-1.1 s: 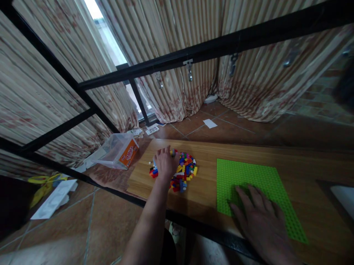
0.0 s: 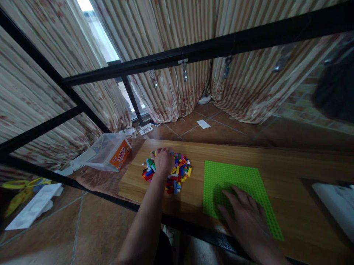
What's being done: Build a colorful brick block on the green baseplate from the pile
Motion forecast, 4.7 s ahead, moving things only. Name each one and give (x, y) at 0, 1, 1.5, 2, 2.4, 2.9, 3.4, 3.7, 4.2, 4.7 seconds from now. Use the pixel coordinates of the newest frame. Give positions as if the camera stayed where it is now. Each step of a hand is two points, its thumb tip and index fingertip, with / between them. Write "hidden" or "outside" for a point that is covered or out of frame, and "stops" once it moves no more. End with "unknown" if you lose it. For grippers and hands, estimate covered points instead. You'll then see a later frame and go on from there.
lime green brick: hidden (230, 180) (231, 181) (241, 181) (234, 180) (237, 183) (203, 181) (195, 179) hidden hidden
yellow brick: hidden (229, 176) (228, 180) (227, 180) (229, 187) hidden hidden hidden (200, 180) (202, 180)
grey brick: hidden (228, 182) (228, 185) (229, 189) (229, 192) (227, 195) (215, 190) (208, 188) (198, 184) (199, 182)
left hand: (171, 155)/(173, 148) (227, 179)/(230, 173) (234, 186)/(237, 176) (234, 183)/(237, 180) (238, 178)/(236, 188) (234, 180)/(235, 191) (193, 183)/(189, 182) (188, 184)/(190, 174) (202, 189)/(207, 166) (205, 188)/(202, 186)
right hand: (225, 203)/(223, 192) (233, 186)/(232, 175) (236, 188)/(231, 178) (248, 182)/(244, 180) (238, 186)/(234, 176) (243, 179)/(233, 175) (200, 184)/(195, 176) (200, 187)/(194, 174) (203, 183)/(198, 180) (203, 180)/(201, 183)

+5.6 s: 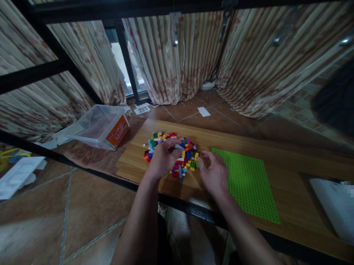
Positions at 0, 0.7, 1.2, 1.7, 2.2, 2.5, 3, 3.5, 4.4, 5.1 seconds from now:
yellow brick: hidden (223, 152) (245, 171) (248, 172) (248, 173) hidden hidden hidden hidden hidden
grey brick: (179, 147) (191, 152) (218, 162) (218, 158) (221, 160) (223, 162) (224, 162) stops
left hand: (183, 151)/(184, 145) (193, 157)/(197, 153) (223, 166)/(228, 161) (223, 162)/(227, 156) (226, 163)/(230, 161) (226, 163)/(231, 162) (228, 162)/(233, 163) (217, 159)/(225, 155) (224, 170)/(226, 159) (225, 168)/(226, 159)
right hand: (199, 159)/(199, 154) (227, 153)/(222, 149) (249, 171)/(244, 169) (250, 174)/(245, 171) (250, 175)/(246, 172) (250, 171)/(244, 166) (234, 163)/(229, 158) stops

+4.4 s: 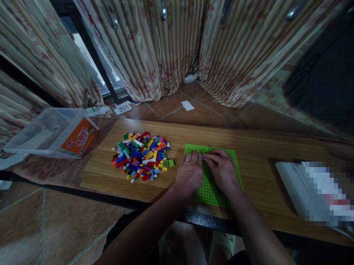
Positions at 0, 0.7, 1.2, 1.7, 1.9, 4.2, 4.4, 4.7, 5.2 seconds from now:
left hand: (197, 167)/(200, 154) (197, 164)/(200, 154) (200, 163)/(203, 154) (199, 168)/(204, 164) (199, 167)/(203, 165) (99, 162)/(103, 156) (110, 167)/(113, 161) (118, 167)/(120, 159) (121, 159)/(125, 157)
right hand: (206, 156)/(202, 157) (205, 157)/(202, 155) (218, 168)/(217, 164) (220, 169)/(219, 168) (220, 170)/(220, 167) unknown

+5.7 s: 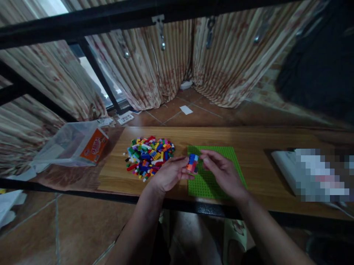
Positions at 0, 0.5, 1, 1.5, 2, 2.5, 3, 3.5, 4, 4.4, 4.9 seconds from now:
dark blue brick: (192, 158) (202, 157) (197, 151) (192, 150) (178, 148) (182, 150) (181, 154) (180, 154) (171, 153) (167, 157) (170, 154)
small light blue brick: (196, 158) hidden hidden hidden hidden hidden hidden hidden hidden hidden (210, 157)
red brick: (192, 167) (202, 167) (196, 160) (192, 158) (182, 156) (186, 159) (188, 153) (186, 153) (188, 156) (181, 161) (181, 164)
left hand: (193, 158)/(195, 162) (208, 162)/(207, 164) (200, 153)/(199, 158) (194, 149)/(195, 155) (182, 151)/(182, 154) (185, 154)/(187, 159) (193, 155)/(187, 161) (190, 156)/(185, 162) (179, 156)/(174, 161) (169, 161)/(170, 164) (174, 158)/(175, 158)
right hand: (204, 159)/(200, 153) (206, 160)/(205, 157) (208, 158)/(208, 165) (197, 163)/(198, 168) (186, 163)/(181, 163) (186, 154)/(186, 161) (189, 153)/(188, 155) (188, 155)/(187, 157) (186, 156)/(186, 156) (180, 164)/(178, 162) (204, 159)/(204, 153)

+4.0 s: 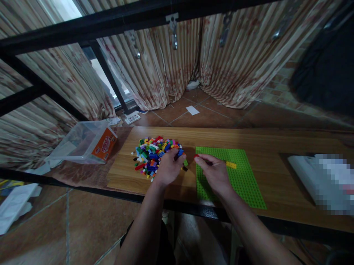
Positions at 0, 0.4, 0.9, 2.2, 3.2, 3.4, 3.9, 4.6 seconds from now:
dark blue brick: (180, 153) (175, 158) (178, 154) (216, 166) stops
small light blue brick: hidden hidden (221, 159) (242, 165) (220, 158) stops
red brick: (197, 157) (189, 162) stops
left hand: (188, 157)/(183, 162) (177, 162)/(178, 164) (183, 159)/(183, 159) (217, 169)/(219, 168) (210, 169)/(214, 164) (211, 169)/(213, 163) (214, 169)/(217, 157) (214, 169)/(217, 160)
right hand: (195, 157)/(195, 157) (188, 165)/(186, 162) (215, 161)/(215, 155) (242, 167)/(235, 162) (222, 161)/(218, 155) (223, 160)/(219, 155) (222, 159)/(218, 157) (222, 158)/(217, 158)

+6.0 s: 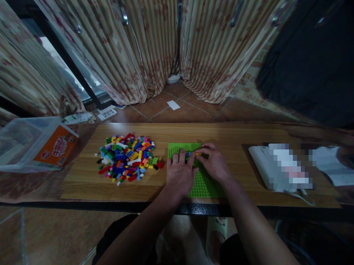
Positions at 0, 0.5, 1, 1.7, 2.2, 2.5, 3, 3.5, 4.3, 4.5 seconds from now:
dark blue brick: hidden hidden (184, 162) (183, 162) (178, 153) (178, 153) (182, 157) (183, 159) (184, 156) (184, 155)
left hand: (196, 168)/(193, 154) (197, 168)/(193, 155) (184, 166)/(183, 154) (183, 165)/(184, 163) (178, 156)/(179, 151) (177, 157)/(179, 149) (179, 162)/(184, 152) (175, 163)/(178, 153) (178, 160)/(181, 151) (178, 160)/(179, 151)
right hand: (197, 155)/(194, 154) (197, 154)/(194, 153) (202, 149)/(200, 149) (198, 150)/(200, 155) (202, 146)/(200, 149) (191, 149)/(197, 149) (188, 159)/(184, 151) (183, 165)/(187, 166) (185, 162)/(183, 162) (187, 160)/(184, 162)

